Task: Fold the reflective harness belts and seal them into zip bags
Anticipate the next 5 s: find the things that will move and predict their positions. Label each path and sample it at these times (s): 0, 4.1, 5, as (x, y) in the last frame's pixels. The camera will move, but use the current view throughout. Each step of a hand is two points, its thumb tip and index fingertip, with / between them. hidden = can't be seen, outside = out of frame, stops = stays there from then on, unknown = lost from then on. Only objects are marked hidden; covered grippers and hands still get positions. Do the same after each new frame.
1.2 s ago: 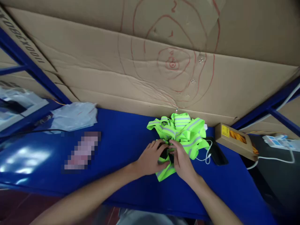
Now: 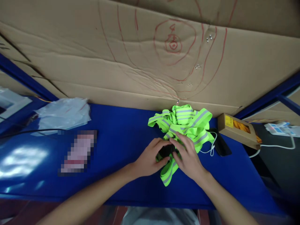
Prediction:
neon green reflective harness belt: (169, 162) (178, 183) (179, 183)
left hand: (169, 157)/(172, 145) (115, 150)/(122, 141) (143, 163)/(147, 162)
right hand: (176, 152)/(169, 140) (233, 185)/(231, 174) (219, 171)/(216, 172)

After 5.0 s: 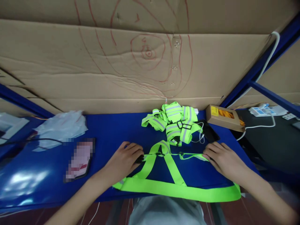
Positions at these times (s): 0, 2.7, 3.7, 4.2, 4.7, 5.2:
neon green reflective harness belt: (172, 170) (173, 163) (163, 161) (172, 165) (173, 151) (171, 153)
left hand: (139, 159)/(143, 157) (113, 153)/(117, 132) (161, 171)/(179, 158) (166, 204)/(170, 143) (171, 133)/(173, 131) (156, 130)/(169, 136)
right hand: (207, 155)/(206, 156) (225, 158)/(228, 138) (175, 179)/(168, 156) (181, 182)/(176, 144) (197, 139)/(178, 134) (184, 122)/(181, 122)

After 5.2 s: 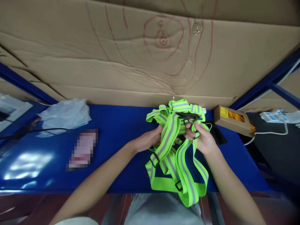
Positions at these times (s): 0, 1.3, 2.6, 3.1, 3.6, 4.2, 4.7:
neon green reflective harness belt: (178, 153) (205, 143) (223, 157) (223, 154) (216, 146) (194, 146) (178, 150)
left hand: (163, 127)/(176, 135) (167, 157)/(176, 137) (157, 157)/(166, 144) (171, 160)/(169, 154) (157, 144)/(159, 141) (185, 160)/(185, 115) unknown
right hand: (195, 123)/(191, 122) (243, 129)/(235, 134) outside/(292, 156) unknown

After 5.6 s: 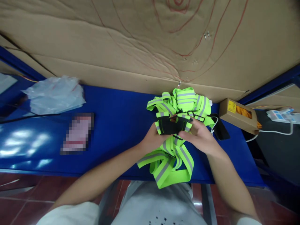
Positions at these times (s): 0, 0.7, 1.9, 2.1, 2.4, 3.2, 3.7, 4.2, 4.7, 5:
neon green reflective harness belt: (170, 150) (172, 161) (172, 156) (169, 155) (170, 155) (170, 152) (166, 140) (170, 147) (175, 142) (174, 139)
left hand: (179, 132)/(176, 122) (173, 125)/(189, 129) (182, 143)/(182, 138) (181, 141)/(181, 136) (181, 141)/(182, 140) (178, 146)/(186, 143) (172, 130)/(176, 128) (180, 141)/(178, 132) (168, 136)/(174, 132) (173, 137)/(176, 123)
right hand: (179, 135)/(174, 120) (208, 128)/(188, 125) (175, 134)/(182, 123) (175, 134)/(182, 122) (178, 133)/(187, 121) (181, 138)/(187, 131) (185, 130)/(181, 120) (174, 134)/(174, 123) (181, 135)/(173, 130) (182, 139)/(173, 126)

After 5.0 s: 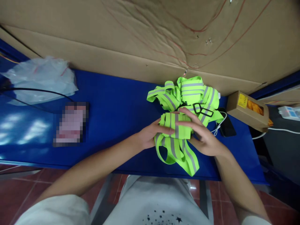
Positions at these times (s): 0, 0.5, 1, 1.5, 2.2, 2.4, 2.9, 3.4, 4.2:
neon green reflective harness belt: (177, 136) (178, 133) (180, 129) (187, 125) (186, 124) (181, 130) (172, 125) (183, 140) (179, 127)
left hand: (176, 134)/(179, 118) (179, 134)/(173, 115) (181, 141)/(185, 129) (177, 122)/(180, 115) (182, 125)/(184, 116) (185, 135)/(182, 113) (177, 126)/(172, 110) (174, 141)/(192, 131) (179, 140)/(180, 110)
right hand: (186, 137)/(177, 122) (175, 131)/(177, 116) (180, 126)/(188, 112) (192, 120)/(195, 108) (185, 125)/(195, 107) (181, 129)/(190, 111) (170, 137)/(163, 128) (181, 128)/(175, 128) (182, 130)/(176, 120)

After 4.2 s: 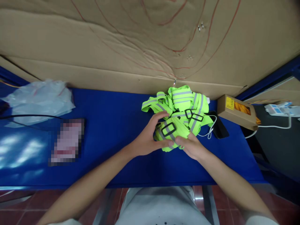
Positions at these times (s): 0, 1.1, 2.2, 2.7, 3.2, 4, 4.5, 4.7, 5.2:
neon green reflective harness belt: (172, 134) (179, 128) (175, 142) (177, 143) (178, 151) (170, 152) (168, 147) (167, 148) (173, 148)
clear plastic zip bag: hidden hidden (123, 123) (144, 135) (145, 142) (138, 144) (137, 137) (136, 138) (144, 138)
left hand: (172, 146)/(172, 117) (162, 134)/(160, 110) (138, 127)/(135, 130) (155, 152)/(162, 122) (167, 162)/(171, 134) (168, 166)/(169, 139) (169, 160)/(170, 132) (168, 159)/(168, 132) (177, 166)/(176, 131)
right hand: (174, 136)/(169, 127) (176, 134)/(180, 122) (172, 142)/(174, 130) (175, 136)/(177, 130) (173, 141)/(175, 137) (171, 162)/(165, 143) (168, 163)/(167, 140) (171, 160)/(166, 138) (175, 153)/(176, 144)

